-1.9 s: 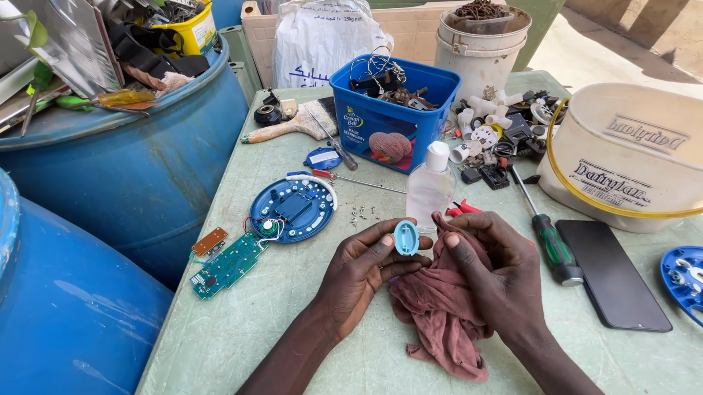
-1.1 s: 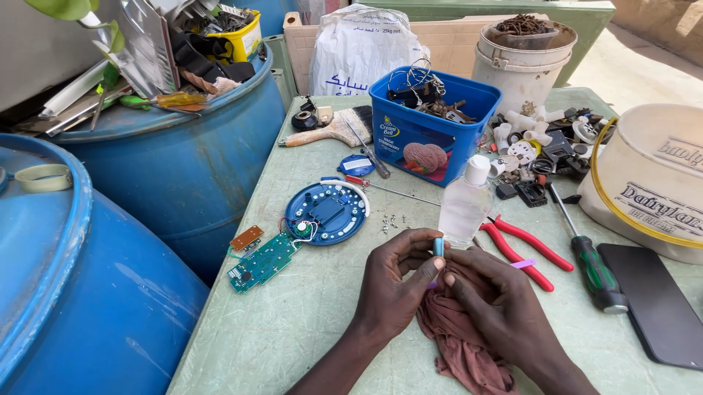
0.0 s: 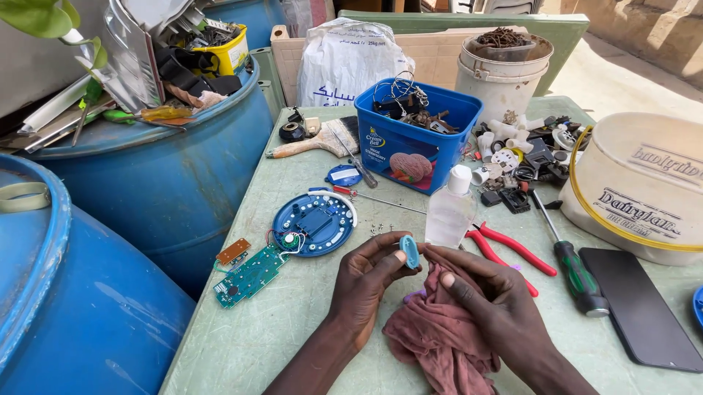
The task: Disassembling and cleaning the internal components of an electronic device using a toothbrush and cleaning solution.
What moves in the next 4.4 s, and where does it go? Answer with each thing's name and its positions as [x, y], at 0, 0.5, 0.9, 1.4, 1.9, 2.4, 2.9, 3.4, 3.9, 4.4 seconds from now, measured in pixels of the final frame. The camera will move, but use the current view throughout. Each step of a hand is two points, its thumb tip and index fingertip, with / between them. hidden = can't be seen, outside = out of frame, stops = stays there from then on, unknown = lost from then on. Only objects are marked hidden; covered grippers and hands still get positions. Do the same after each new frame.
small light blue oval plastic cap: [409, 252] [413, 250] [413, 254] [422, 263] [420, 258] [418, 257] [412, 256] [418, 257] [413, 253] [415, 262]
dusty pink cloth rag: [439, 332] [427, 348] [440, 338] [435, 347] [436, 347] [441, 342] [435, 336] [436, 336] [468, 319] [453, 328]
left hand: [406, 255]/[412, 236] [413, 259]/[416, 239] [409, 259]/[415, 234] [420, 274]/[432, 248] [425, 272]/[423, 248] [421, 266]/[428, 245] [412, 268]/[418, 245] [412, 272]/[428, 247] [405, 253]/[417, 238] [405, 253]/[423, 253]
right hand: [441, 278]/[423, 249] [425, 292]/[406, 257] [442, 273]/[424, 255] [432, 290]/[415, 258] [437, 284]/[421, 258] [442, 284]/[421, 259] [429, 291]/[411, 254] [435, 295]/[419, 261] [479, 271]/[454, 240] [449, 285]/[442, 259]

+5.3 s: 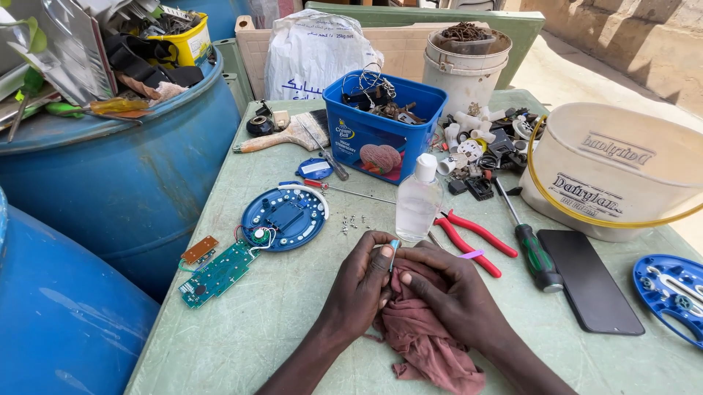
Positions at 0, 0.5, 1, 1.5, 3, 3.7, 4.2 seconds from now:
small light blue oval plastic cap: [393, 250] [385, 237] [374, 252] [415, 273] hidden hidden hidden
dusty pink cloth rag: [423, 329] [414, 333] [439, 338] [435, 351] [439, 322] [439, 322] [450, 324]
left hand: [390, 246]/[403, 250] [383, 240]/[391, 235] [356, 231]/[386, 263] [415, 264]/[427, 264] [421, 285]/[435, 278] [256, 214]/[249, 189] [299, 264]/[253, 190]
right hand: [401, 275]/[387, 249] [397, 277]/[386, 253] [424, 262]/[420, 261] [413, 285]/[404, 252] [674, 275]/[669, 265] [408, 353]/[385, 279] [431, 358]/[408, 307]

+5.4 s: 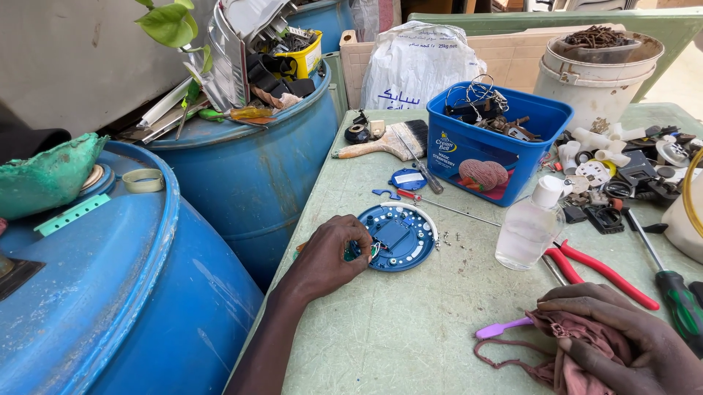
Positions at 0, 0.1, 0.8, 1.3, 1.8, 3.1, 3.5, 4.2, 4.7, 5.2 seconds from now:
small round green speaker with white wires: [354, 249] [351, 248] [369, 250] [368, 251] [372, 249] [376, 253] [368, 243] stops
left hand: [371, 258]/[372, 258] [366, 254]/[370, 254] [361, 240]/[365, 246] [363, 244]/[376, 242] [369, 242]/[373, 231] [383, 254]/[388, 244] [370, 235]/[374, 232] [365, 235]/[374, 229] [366, 235]/[371, 233] [367, 226]/[379, 228]
right hand: [563, 342]/[536, 306] [563, 343]/[538, 306] [562, 347]/[533, 315] stops

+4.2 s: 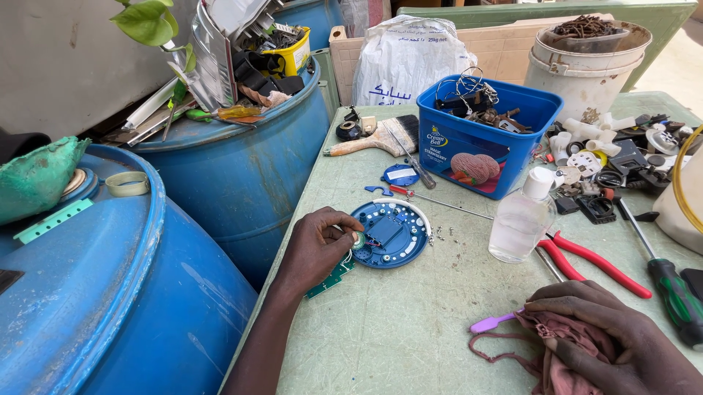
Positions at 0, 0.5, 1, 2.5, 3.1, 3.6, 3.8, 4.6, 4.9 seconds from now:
small round green speaker with white wires: [357, 239] [355, 240] [360, 237] [363, 251] stops
left hand: [356, 233]/[366, 227] [358, 233]/[362, 231] [357, 224]/[370, 226] [370, 251]/[375, 234] [359, 249]/[374, 233] [360, 253]/[372, 237] [360, 253]/[371, 242] [361, 254]/[369, 239] [359, 256]/[367, 244]

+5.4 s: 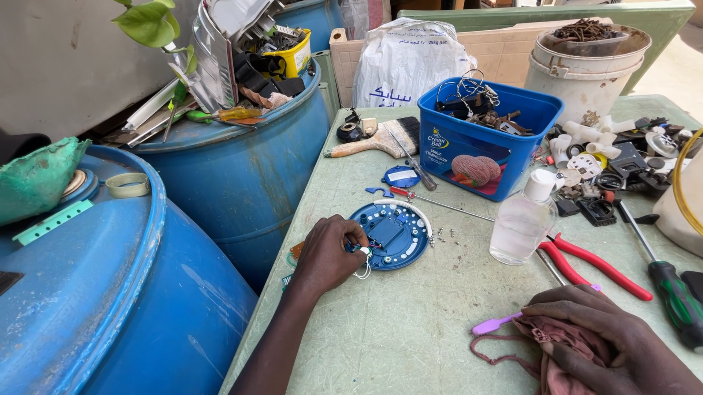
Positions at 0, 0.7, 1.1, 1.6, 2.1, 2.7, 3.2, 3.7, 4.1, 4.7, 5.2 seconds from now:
dusty pink cloth rag: [570, 350] [571, 351] [571, 351] [570, 351] [570, 351] [573, 349] outside [627, 287] [639, 265] stops
round blue device housing with battery compartment: [389, 235] [389, 235] [389, 235] [389, 235] [389, 235] [389, 235] [389, 235] [385, 236] [391, 239] [398, 265] [414, 302]
green circuit board with wired brown board: [288, 281] [288, 281] [288, 281] [288, 281] [288, 281] [288, 281] [288, 281] [326, 282] [333, 285] [330, 298] [314, 293]
left hand: [361, 255]/[367, 248] [358, 252]/[369, 245] [359, 247]/[370, 248] [366, 250]/[370, 248] [365, 253]/[369, 248] [363, 253]/[369, 249] [364, 224]/[359, 204] [347, 230]/[345, 218] [347, 236]/[350, 228] [355, 248]/[355, 247] [376, 267]/[380, 270]
right hand: [548, 348]/[522, 315] [548, 348]/[521, 315] [547, 349]/[523, 316] [547, 347]/[522, 314] [548, 349]/[523, 316] [551, 344]/[526, 311] outside [574, 286]/[562, 247] [499, 333]/[476, 309] [499, 328]/[474, 299] [482, 329]/[461, 299]

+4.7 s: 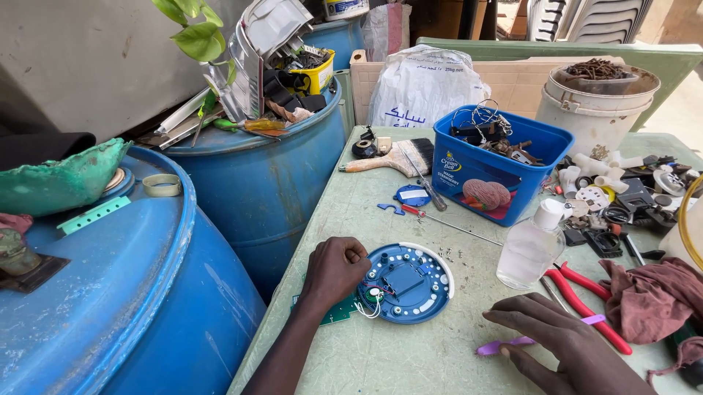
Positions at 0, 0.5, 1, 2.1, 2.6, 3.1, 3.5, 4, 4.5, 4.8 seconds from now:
round blue device housing with battery compartment: [406, 282] [421, 319] [453, 343] [464, 349] [470, 349] [470, 349] [470, 349] [470, 349] [470, 349] [477, 355]
green circuit board with wired brown board: [338, 309] [325, 302] [355, 325] [371, 326] [382, 309] stops
small round green speaker with white wires: [375, 293] [375, 293] [375, 293] [420, 310] [450, 274] [450, 285] [450, 281] [446, 282] [451, 278] [461, 279]
left hand: [365, 262]/[365, 261] [385, 282]/[388, 286] [410, 301]/[415, 303] [412, 333]/[405, 335] [443, 289]/[440, 295] [451, 305]/[446, 309] [453, 306]/[448, 310] [448, 315]/[464, 283] [447, 306]/[461, 283] [447, 301]/[461, 268]
right hand: [503, 351]/[480, 320] [486, 350]/[467, 319] [499, 380]/[478, 348] [527, 344]/[507, 326] [485, 308]/[471, 279] [471, 329]/[459, 312] [470, 341]/[461, 318] [471, 339]/[464, 305] [514, 369]/[498, 333] outside/[489, 354]

